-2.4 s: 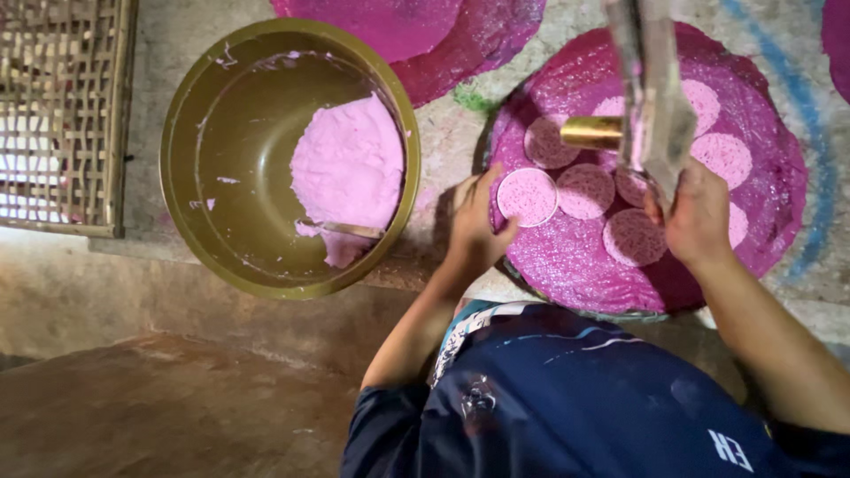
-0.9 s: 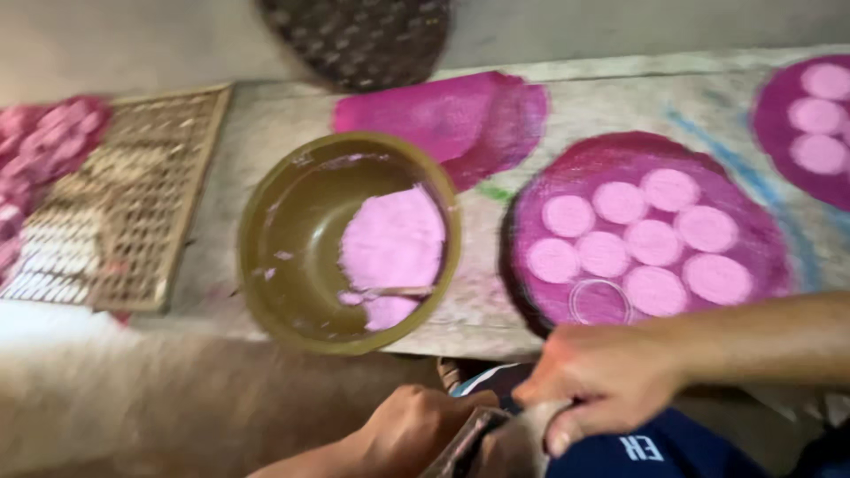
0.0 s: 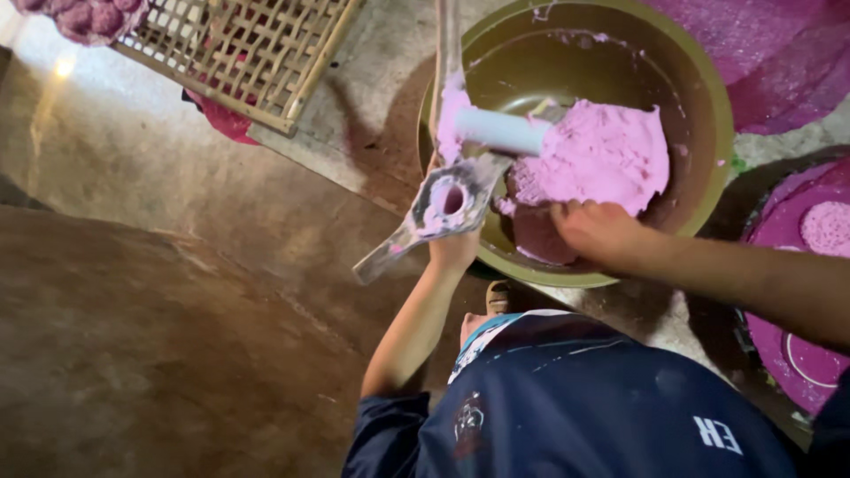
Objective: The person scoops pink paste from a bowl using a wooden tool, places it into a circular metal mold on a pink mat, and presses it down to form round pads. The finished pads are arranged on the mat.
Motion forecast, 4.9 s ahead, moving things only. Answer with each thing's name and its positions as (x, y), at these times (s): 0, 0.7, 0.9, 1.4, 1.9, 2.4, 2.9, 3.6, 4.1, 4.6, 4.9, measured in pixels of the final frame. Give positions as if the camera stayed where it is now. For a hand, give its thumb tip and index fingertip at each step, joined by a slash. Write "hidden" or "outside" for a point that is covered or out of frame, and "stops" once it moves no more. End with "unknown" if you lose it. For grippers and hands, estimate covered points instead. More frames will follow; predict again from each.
press barrel with brass tube and handles: (449, 202) (455, 197) (441, 180) (520, 202) (456, 181) (480, 164) (512, 175) (508, 200) (455, 173) (442, 156) (409, 178)
wooden press plunger with white piston: (458, 122) (458, 117) (446, 103) (570, 130) (457, 111) (453, 76) (538, 98) (558, 144) (458, 98) (430, 85) (468, 112)
thin paste spatula: hidden hidden (581, 239) (588, 177) (537, 154) (538, 150) (563, 160) (602, 193) (511, 175) (509, 196) (555, 71)
left hand: (483, 196)/(480, 180) (491, 179)/(455, 144) (472, 161)/(443, 131) (540, 215)/(536, 167) (487, 170)/(475, 145) (494, 163)/(473, 134) (519, 169)/(482, 107) (527, 226)/(524, 163) (475, 180)/(453, 141) (463, 168)/(426, 112) (438, 223)/(446, 186)
right hand: (580, 238)/(561, 202) (572, 253)/(578, 240) (613, 250)/(596, 240) (653, 189)/(627, 178) (612, 203)/(581, 158) (572, 197)/(567, 169) (581, 180)/(567, 172) (561, 224)/(560, 208) (549, 235)/(514, 174) (530, 223)/(509, 190) (614, 112)/(589, 69)

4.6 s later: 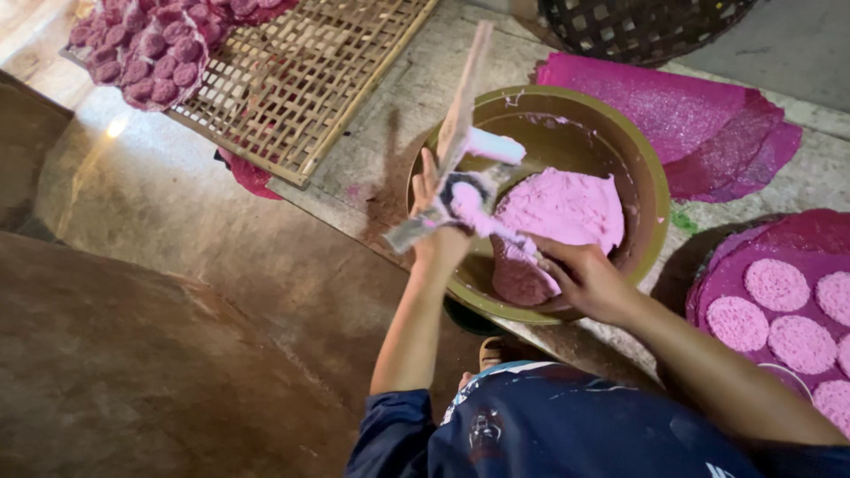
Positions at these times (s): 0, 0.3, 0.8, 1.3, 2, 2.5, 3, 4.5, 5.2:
press barrel with brass tube and handles: (462, 199) (430, 215) (435, 199) (484, 203) (593, 282) (780, 302) (817, 292) (746, 309) (749, 290)
wooden press plunger with white piston: (457, 138) (489, 162) (459, 121) (496, 124) (729, 227) (841, 341) outside (802, 291) (803, 278)
thin paste spatula: (518, 243) (564, 137) (528, 174) (510, 175) (538, 195) stops
left hand: (480, 212)/(452, 160) (455, 257)/(465, 224) (476, 221)/(475, 199) (519, 235)/(517, 194) (616, 329)/(634, 305) outside (784, 286)/(776, 229) (701, 192)/(718, 194) (718, 171)/(734, 178)
right hand: (541, 263)/(522, 231) (618, 169)/(597, 133) (556, 201)/(551, 177) (538, 206)/(532, 189) (790, 219)/(775, 144) outside outside outside (849, 296)/(828, 321)

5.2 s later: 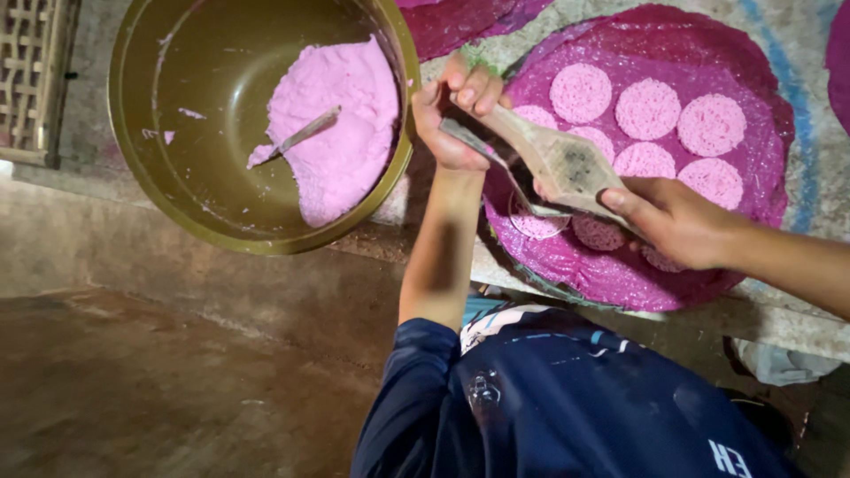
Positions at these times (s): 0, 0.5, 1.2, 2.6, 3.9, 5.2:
press barrel with brass tube and handles: (531, 194) (543, 185) (627, 169) (423, 64) stops
wooden press plunger with white piston: (571, 167) (583, 158) (697, 187) (401, 83) stops
ring mold: (539, 212) (539, 212) (536, 211) (454, 283) (604, 403) (604, 403)
pink mesh mat with round pads: (637, 162) (637, 162) (637, 162) (635, 207) (719, 246) outside
left hand: (433, 86)/(451, 92) (448, 86)/(466, 91) (537, 229)/(497, 162) (467, 279)/(448, 235) (543, 251)/(532, 241) (847, 159)/outside
right hand: (601, 193)/(603, 204) (615, 180)/(630, 216) (685, 236)/(655, 222) (622, 91)/(642, 58) (837, 142)/(845, 137) outside

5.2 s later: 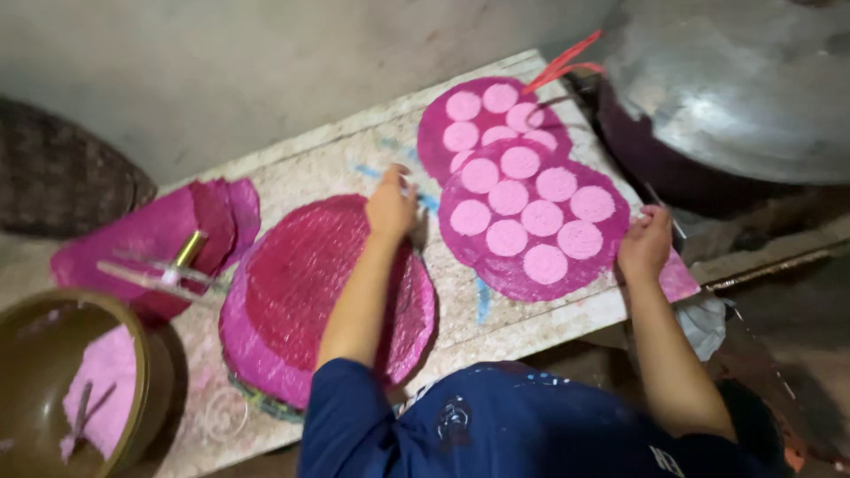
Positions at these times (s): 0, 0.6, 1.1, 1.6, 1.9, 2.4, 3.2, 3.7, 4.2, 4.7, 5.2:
press barrel with brass tube and handles: (177, 270) (177, 270) (198, 227) (185, 180) (233, 264) (289, 177) (437, 124) (387, 158) (255, 265) (236, 269) (251, 259)
wooden press plunger with white piston: (165, 284) (165, 284) (182, 240) (203, 170) (237, 230) (299, 158) (371, 173) (411, 181) (262, 234) (236, 245) (247, 236)
ring mold: (224, 414) (216, 384) (211, 366) (227, 284) (227, 280) (269, 278) (255, 228) (225, 246) (243, 260) (263, 274) (263, 274)
pink mesh mat with round pads: (534, 220) (488, 199) stops
dark red mesh mat: (319, 281) (319, 281) (319, 281) (319, 281) (319, 281) (319, 281) (334, 243) (308, 233) stops
left hand: (412, 188)/(402, 175) (253, 362)/(233, 362) (232, 377)/(227, 382) (252, 289)/(245, 285) (155, 251)/(188, 219) (278, 313)/(277, 297) (259, 229)/(254, 229) (237, 256)/(255, 254) (155, 252)/(195, 220) (142, 267)/(161, 263) (165, 255)/(185, 255)
right hand: (637, 215)/(641, 207) (311, 221)/(305, 205) (213, 261)/(220, 231) (234, 194)/(243, 202) (294, 234)/(321, 268) (363, 185)/(348, 207) (518, 187)/(491, 187) (443, 187)/(421, 193) (321, 238)/(340, 271) (259, 235)/(306, 249) (268, 228)/(308, 232)

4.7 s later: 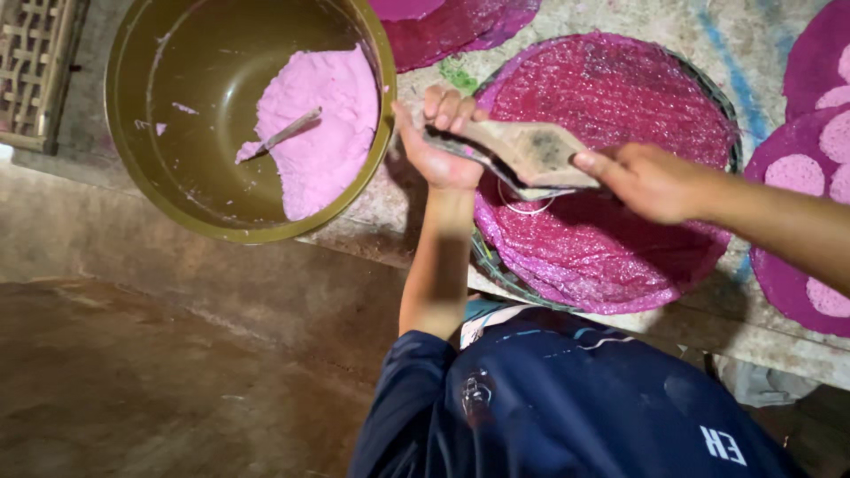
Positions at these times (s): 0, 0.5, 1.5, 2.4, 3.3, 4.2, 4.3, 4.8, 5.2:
press barrel with brass tube and handles: (523, 183) (541, 175) (546, 164) (644, 142) (660, 403) (190, 449) (172, 428) (51, 356) (31, 363)
wooden press plunger with white piston: (542, 150) (556, 141) (562, 135) (681, 135) (698, 366) (329, 390) (253, 352) outside outside
thin paste spatula: (282, 134) (282, 134) (282, 134) (282, 134) (282, 134) (282, 134) (282, 134) (259, 172) (244, 199)
ring mold: (526, 190) (526, 190) (526, 190) (524, 201) (511, 153) stops
left hand: (393, 103)/(429, 118) (419, 94)/(450, 114) (433, 81)/(462, 96) (543, 234)/(499, 165) (694, 371)/(704, 338) outside/(246, 446) (191, 434)/(217, 406) (66, 333)/(24, 327) (48, 338)/outside
right hand: (584, 157)/(612, 197) (596, 150)/(620, 170) (601, 142)/(609, 157) (709, 183)/(657, 199) (761, 405)/(774, 350) (344, 319)/(293, 362) (241, 293)/(171, 325) (205, 243)/(227, 223) (249, 225)/(249, 222)

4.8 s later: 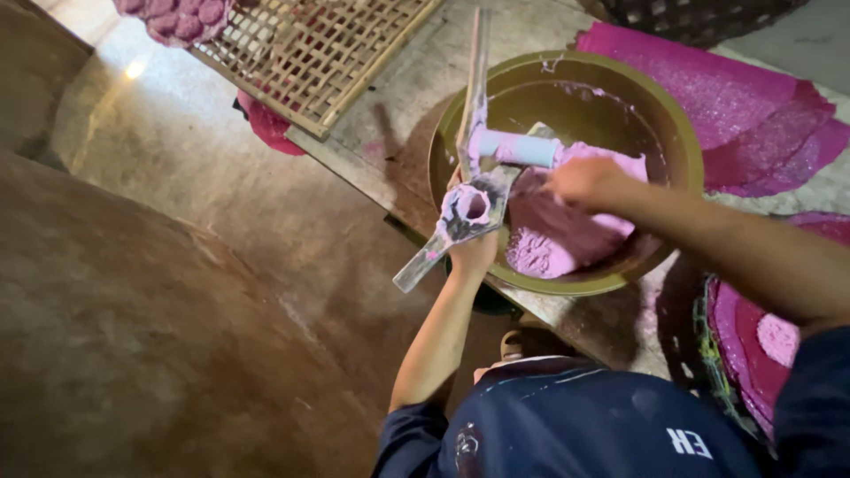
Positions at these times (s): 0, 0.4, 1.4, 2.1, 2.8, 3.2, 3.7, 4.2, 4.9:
press barrel with brass tube and handles: (471, 208) (469, 204) (516, 235) (471, 188) (502, 205) (523, 208) (516, 214) (475, 194) (453, 160)
wooden press plunger with white piston: (475, 141) (470, 138) (570, 171) (477, 111) (549, 128) (556, 147) (555, 150) (488, 116) (457, 101)
thin paste spatula: (563, 193) (561, 190) (602, 219) (558, 216) (586, 186) (556, 201) (618, 198) (524, 170) (541, 224)
left hand: (496, 198)/(479, 180) (494, 193)/(467, 165) (553, 230)/(557, 202) (502, 188)/(492, 152) (485, 176)/(481, 124) (533, 212)/(528, 169) (524, 228)/(522, 203) (503, 188)/(495, 169) (486, 169)/(453, 135)
right hand: (553, 200)/(567, 196) (596, 203)/(586, 203) (582, 233)/(575, 218) (593, 241)/(574, 210) (614, 200)/(586, 180) (582, 215)/(568, 207) (605, 218)/(594, 205) (592, 206)/(553, 167) (578, 249)/(563, 229)

